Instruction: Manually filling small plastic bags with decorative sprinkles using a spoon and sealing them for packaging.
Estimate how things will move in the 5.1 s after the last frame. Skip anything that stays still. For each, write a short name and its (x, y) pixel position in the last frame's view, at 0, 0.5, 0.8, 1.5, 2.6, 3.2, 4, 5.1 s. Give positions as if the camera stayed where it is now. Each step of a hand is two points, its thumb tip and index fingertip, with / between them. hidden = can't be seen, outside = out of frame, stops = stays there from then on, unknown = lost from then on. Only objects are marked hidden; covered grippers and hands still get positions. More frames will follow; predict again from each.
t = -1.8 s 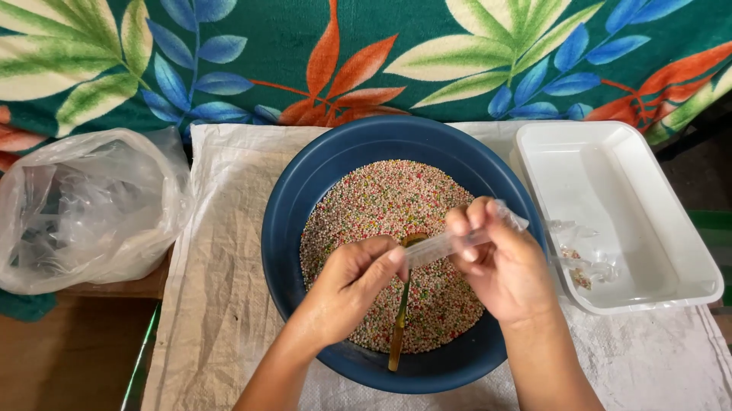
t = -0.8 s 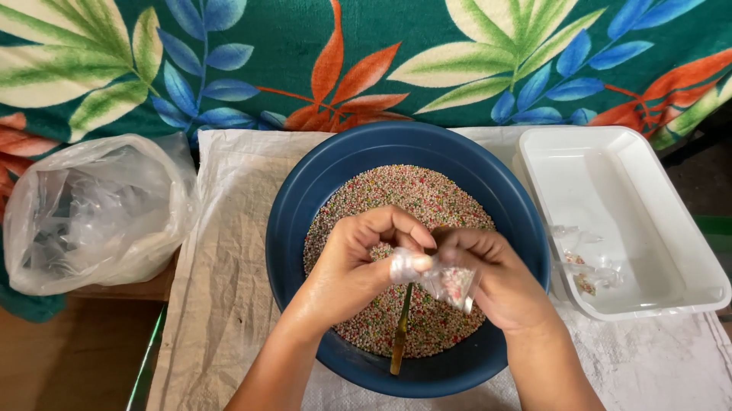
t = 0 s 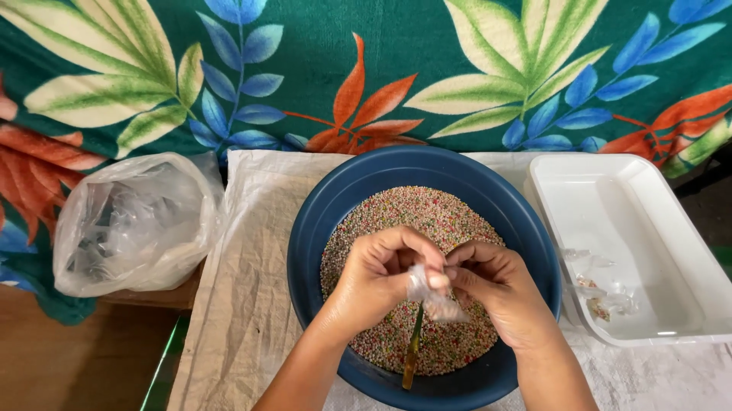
small clear plastic bag: (431, 288) (441, 271) (427, 259) (445, 278) (447, 258) (426, 252) (457, 262) (663, 330)
left hand: (445, 280)/(439, 265) (447, 274)/(440, 268) (419, 262)/(430, 259) (452, 286)/(440, 277) (441, 269)/(439, 261) (438, 263)/(441, 257) (445, 278)/(441, 262) (138, 190)/(116, 198)
right hand: (446, 272)/(445, 268) (464, 262)/(464, 251) (426, 279)/(440, 258) (453, 263)/(444, 274) (456, 269)/(459, 259) (444, 263)/(445, 269) (485, 262)/(492, 265) (420, 340)/(410, 335)

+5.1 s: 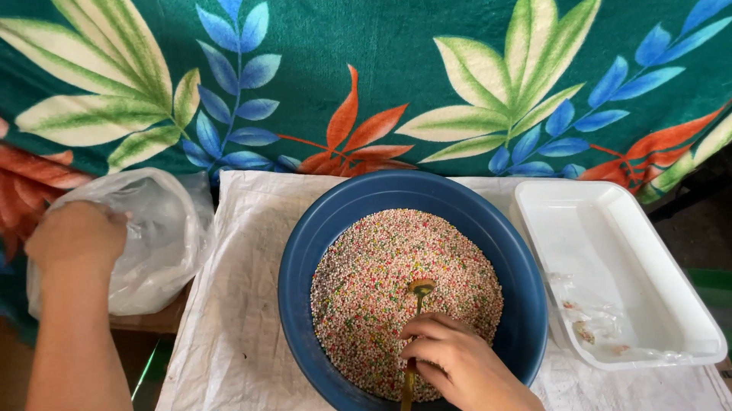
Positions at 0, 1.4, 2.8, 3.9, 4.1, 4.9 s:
long gold spoon: (415, 340) (461, 379) (486, 297) (559, 244) (559, 244) (568, 249)
small clear plastic bag: hidden (412, 285) (361, 332) (373, 339) stops
left hand: (125, 210)/(102, 216) (384, 269)/(395, 269) (393, 283)/(376, 243) (403, 292)/(388, 241) (403, 292)/(390, 240) (403, 292)/(388, 233)
right hand: (411, 366)/(402, 360) (423, 385)/(423, 369) (535, 279)/(517, 268) (646, 224)/(629, 215) (651, 225)/(632, 213) (671, 250)/(639, 240)

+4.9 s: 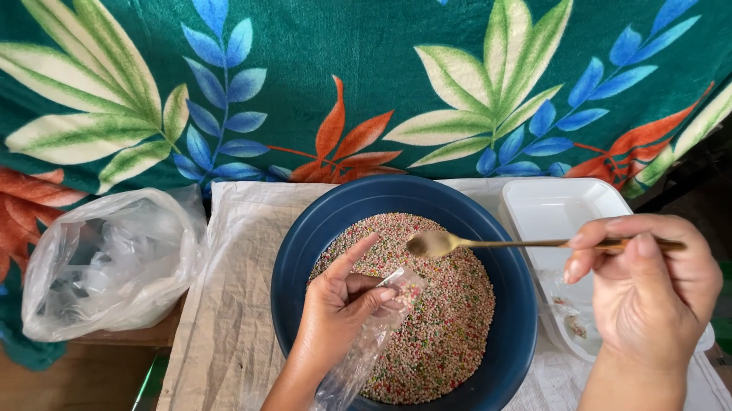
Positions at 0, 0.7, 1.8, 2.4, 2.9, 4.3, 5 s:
long gold spoon: (541, 243) (507, 264) (388, 331) stops
small clear plastic bag: (366, 339) (366, 337) (414, 244) (416, 273) (417, 292) (453, 233) (412, 323)
left hand: (392, 294)/(376, 237) (391, 295)/(374, 237) (414, 256)/(391, 202) (418, 287)/(407, 245) (433, 283)/(451, 281) (418, 328)/(418, 350) (395, 276)/(392, 271)
right hand: (642, 241)/(614, 232) (575, 252)/(563, 240) (432, 324)/(424, 280) (439, 283)/(435, 235) (437, 274)/(445, 281) (427, 286)/(427, 321) (477, 321)/(482, 369)

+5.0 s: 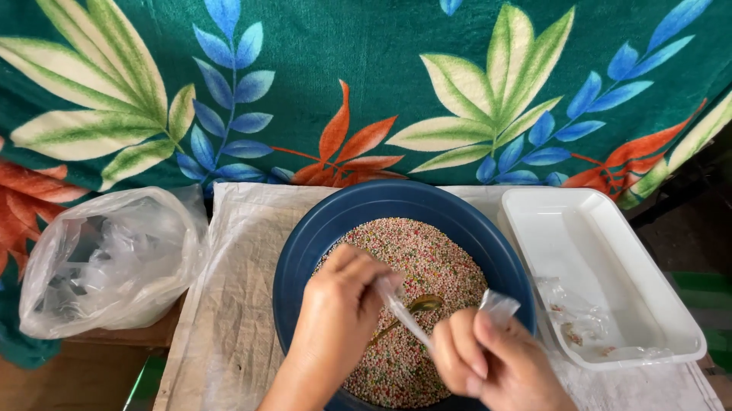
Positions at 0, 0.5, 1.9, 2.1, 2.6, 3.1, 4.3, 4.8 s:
small clear plastic bag: (414, 325) (432, 305) (409, 286) (405, 284) (412, 293) (426, 296) (588, 320) (588, 320)
left hand: (397, 279)/(395, 274) (433, 322)/(422, 297) (425, 305)/(431, 303) (417, 300)/(422, 285) (420, 300)/(414, 301) (422, 315)/(411, 296) (169, 273)/(127, 265) (94, 219)/(96, 219)
right hand: (479, 324)/(483, 371) (472, 267)/(459, 300) (425, 295)/(426, 293) (425, 302)/(420, 288) (428, 297)/(427, 302) (448, 289)/(447, 291) (422, 337)/(421, 325) (424, 333)/(420, 321)

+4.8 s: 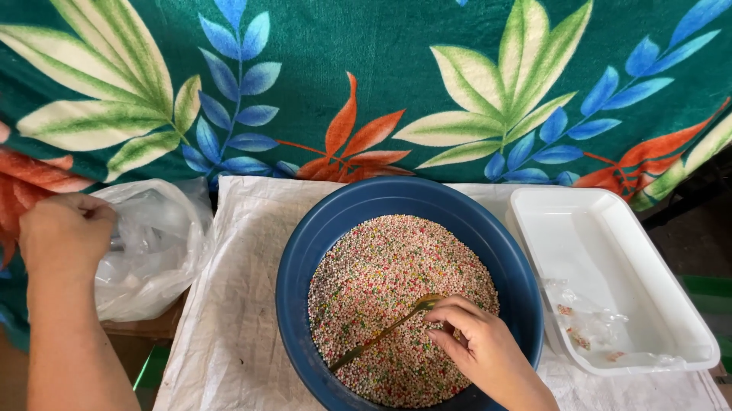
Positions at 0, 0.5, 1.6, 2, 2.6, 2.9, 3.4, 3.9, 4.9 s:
long gold spoon: (385, 332) (385, 332) (385, 332) (385, 332) (385, 332) (411, 342) (490, 286) (444, 306) (514, 275)
small clear plastic bag: hidden hidden (304, 238) (391, 312) (378, 271) (370, 270) (379, 283) (387, 297) (394, 301)
left hand: (101, 211)/(103, 212) (111, 241)/(119, 235) (285, 233)/(289, 210) (383, 290)/(396, 273) (362, 267)/(373, 264) (380, 285)/(376, 282) (374, 279)/(372, 298) (380, 290)/(377, 305) (384, 286)/(389, 278)
right hand: (429, 334)/(425, 321) (430, 333)/(426, 322) (419, 330)/(418, 275) (454, 288)/(456, 290) outside/(351, 343) (378, 386)/(374, 360) (521, 265)/(507, 259) (478, 285)/(469, 283) (602, 257)/(597, 250)

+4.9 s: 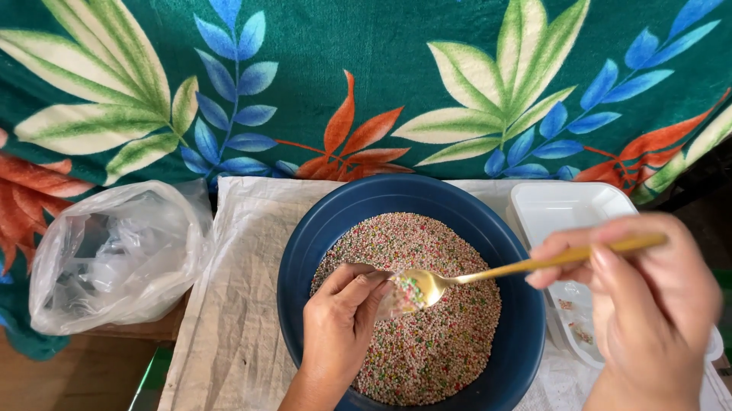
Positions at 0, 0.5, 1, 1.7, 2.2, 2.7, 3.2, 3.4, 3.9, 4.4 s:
long gold spoon: (515, 268) (461, 306) (411, 361) stops
small clear plastic bag: (395, 297) (384, 291) (406, 299) (438, 271) (470, 263) (424, 239) (447, 302) (422, 319) (433, 308) (383, 279)
left hand: (385, 283)/(389, 274) (378, 280)/(379, 282) (413, 294)/(409, 291) (438, 288)/(449, 312) (408, 319)/(408, 343) (415, 319)/(413, 356) (413, 340)/(382, 334) (405, 283)/(406, 280) (421, 310)/(416, 295) (397, 283)/(400, 286)
right hand: (603, 249)/(597, 242) (489, 313)/(472, 296) (426, 303)/(431, 308) (466, 244)/(463, 251) (554, 196)/(560, 199) (417, 314)/(407, 325) (533, 250)/(524, 299) (467, 315)/(471, 356) (455, 271)/(454, 301) (395, 331)/(408, 339)

